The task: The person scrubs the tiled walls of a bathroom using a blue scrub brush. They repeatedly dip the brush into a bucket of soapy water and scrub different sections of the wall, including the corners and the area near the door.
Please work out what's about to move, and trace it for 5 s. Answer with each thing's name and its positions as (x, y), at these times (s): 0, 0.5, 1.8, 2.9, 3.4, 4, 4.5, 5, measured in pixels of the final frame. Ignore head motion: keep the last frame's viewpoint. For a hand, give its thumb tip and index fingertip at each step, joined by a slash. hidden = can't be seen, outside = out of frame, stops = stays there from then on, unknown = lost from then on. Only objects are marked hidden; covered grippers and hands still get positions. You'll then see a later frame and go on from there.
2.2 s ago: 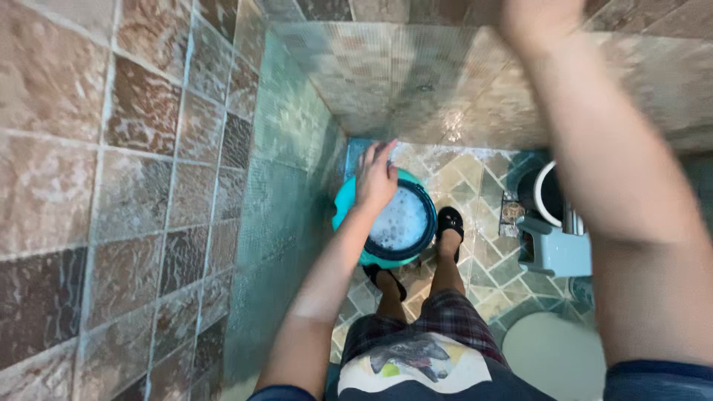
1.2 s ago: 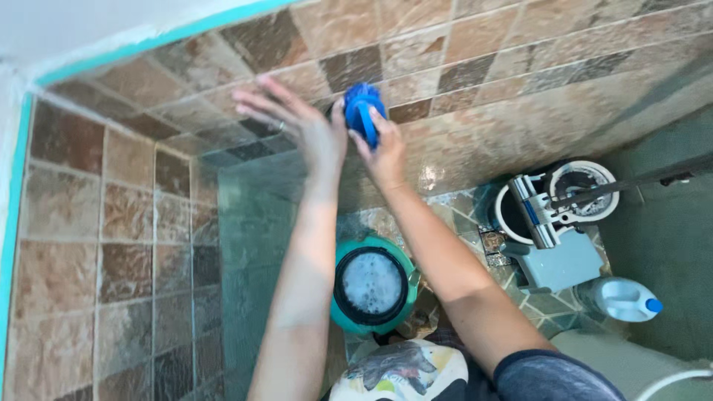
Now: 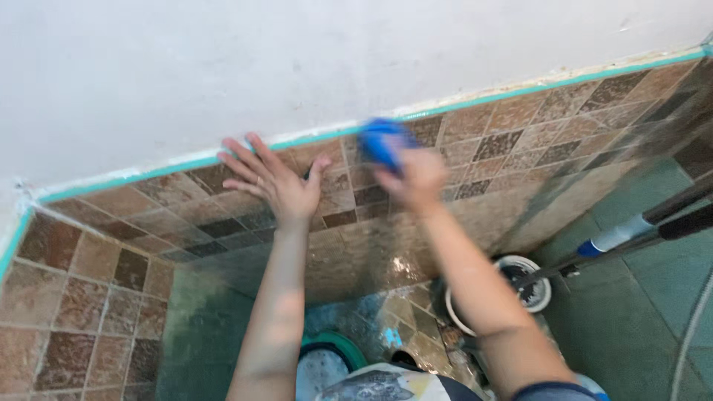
blue scrub brush: (387, 145) (400, 151) (444, 172) (435, 169) (442, 135) (419, 140) (453, 127) (439, 139)
left hand: (328, 157)/(250, 135) (326, 158)/(246, 138) (355, 173)/(268, 166) (369, 178)/(287, 171) (372, 178)/(292, 171) (376, 183)/(294, 170) (375, 179)/(303, 167) (331, 208)/(314, 182)
right hand: (383, 164)/(396, 148) (407, 170)/(421, 149) (439, 193)/(444, 184) (442, 178)/(458, 167) (441, 152)/(468, 126) (447, 148)/(471, 123) (444, 137)/(473, 117) (417, 152)/(458, 146)

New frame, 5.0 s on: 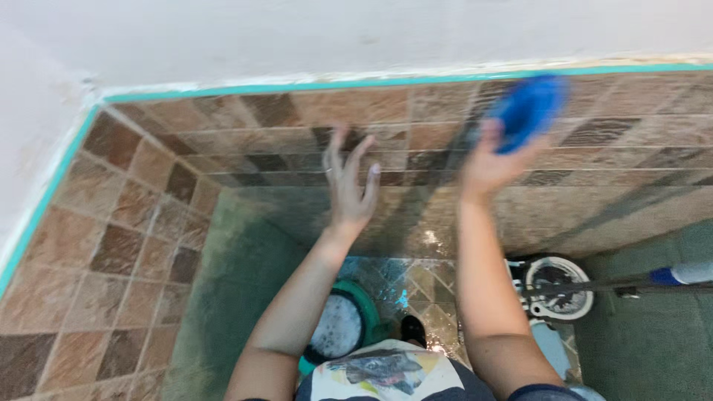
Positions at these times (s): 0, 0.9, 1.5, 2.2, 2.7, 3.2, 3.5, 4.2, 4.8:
blue scrub brush: (526, 111) (230, 134) (253, 135) (210, 118) (246, 126) (268, 136) (189, 133) (291, 326) (303, 333)
left hand: (381, 166)/(369, 135) (234, 133)/(228, 142) (254, 140)/(251, 146) (215, 125)/(219, 128) (248, 139)/(242, 137) (263, 144)/(256, 139) (193, 132)/(188, 129) (294, 311)/(292, 311) (311, 327)/(311, 320)
right hand: (494, 122)/(548, 124) (379, 264)/(381, 258) (375, 266)/(378, 259) (358, 260)/(359, 252) (343, 249)/(343, 242) (342, 258)/(344, 251) (341, 277)/(341, 271) (373, 334)/(374, 337) (377, 339)/(373, 343)

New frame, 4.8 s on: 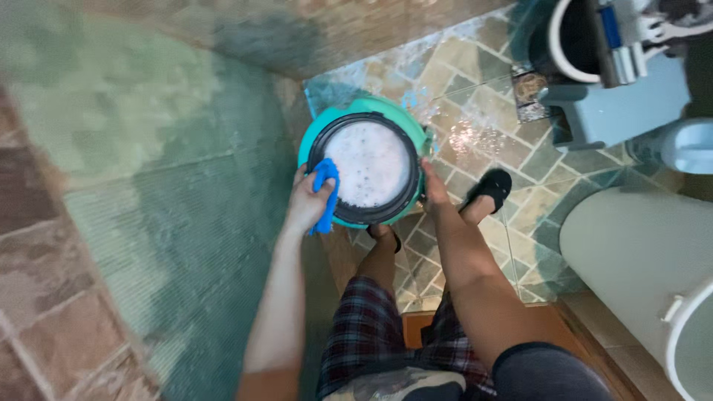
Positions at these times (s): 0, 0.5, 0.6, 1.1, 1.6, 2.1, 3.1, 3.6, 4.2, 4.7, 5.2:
blue scrub brush: (324, 194) (419, 178) (447, 170) (573, 168) (582, 172) (541, 162) outside outside outside outside outside
black bucket of soapy water: (364, 167) (470, 142) (497, 140) (635, 150) (691, 153) (669, 168) stops
teal perforated plastic stool: (362, 162) (453, 152) (471, 151) (549, 156) (552, 156) (530, 167) stops
left hand: (332, 183)/(328, 172) (429, 160)/(421, 144) (458, 154)/(448, 137) (592, 155)/(571, 138) (602, 162)/(586, 148) (575, 143)/(556, 147) outside outside outside outside outside
right hand: (426, 160)/(420, 166) (523, 139)/(505, 143) (546, 140)/(527, 145) (645, 169)/(630, 158) outside (620, 167)/(621, 162) (699, 126)/(683, 117) outside outside outside outside

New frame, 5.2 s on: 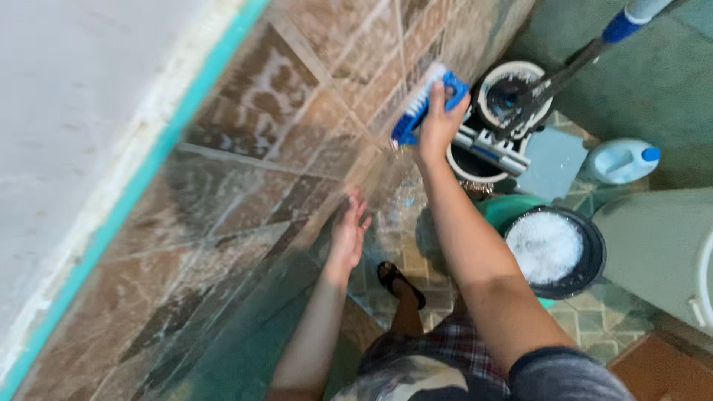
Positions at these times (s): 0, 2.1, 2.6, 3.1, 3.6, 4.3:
blue scrub brush: (429, 106) hidden (390, 25) (430, 47) (389, 36) (223, 355)
left hand: (350, 202)/(357, 194) (288, 276)/(295, 242) (298, 258)/(305, 225) (285, 268)/(293, 239) (265, 293)/(268, 268) outside/(158, 373)

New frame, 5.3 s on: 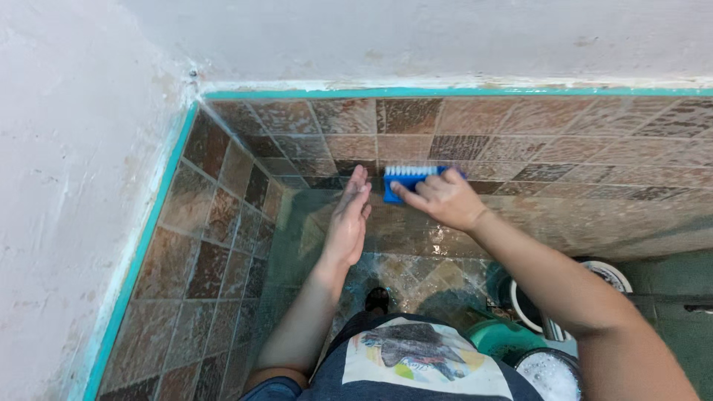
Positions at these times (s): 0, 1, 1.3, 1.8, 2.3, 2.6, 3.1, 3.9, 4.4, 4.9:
blue scrub brush: (419, 183) (366, 181) (680, 117) outside (662, 136) outside (689, 129) (418, 129) (370, 148) (320, 132)
left hand: (360, 189)/(359, 168) (354, 196)/(355, 184) (412, 201)/(383, 158) (504, 201)/(507, 151) (501, 176)/(506, 138) (500, 174)/(500, 143) (527, 189)/(525, 147) (417, 134)/(400, 139) (370, 150)/(359, 156) (332, 137)/(322, 151)
right hand: (412, 185)/(382, 171) (371, 192)/(349, 176) (611, 127)/(696, 128) (667, 142)/outside (624, 164)/(672, 151) outside (646, 134)/outside (507, 230)/(507, 223) (495, 210)/(497, 206) (484, 217)/(487, 211)

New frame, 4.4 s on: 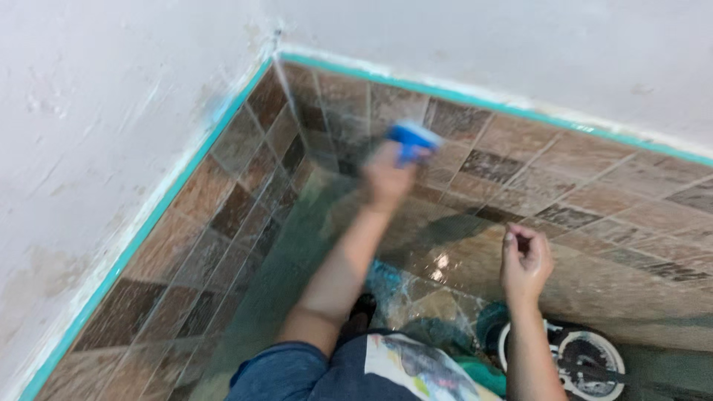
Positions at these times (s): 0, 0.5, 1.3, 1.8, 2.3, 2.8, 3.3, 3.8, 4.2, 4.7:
blue scrub brush: (412, 141) (372, 115) (443, 165) (494, 152) (517, 112) (554, 137) (527, 172) (556, 174) (546, 232) (528, 204)
left hand: (413, 143)/(399, 147) (381, 122)/(368, 133) (442, 160)/(428, 168) (492, 166)/(479, 167) (520, 149)/(507, 151) (557, 174)/(556, 176) (538, 206)/(540, 203) (554, 211)/(563, 209) (545, 242)/(536, 230) (520, 225)/(530, 222)
right hand: (511, 237)/(515, 234) (499, 242)/(503, 238) (511, 254)/(520, 244) (525, 239)/(540, 228) (547, 253)/(577, 234) (555, 280)/(582, 265) (555, 297)/(581, 285) (576, 318)/(605, 309) (537, 297)/(561, 286) (503, 228)/(533, 219)

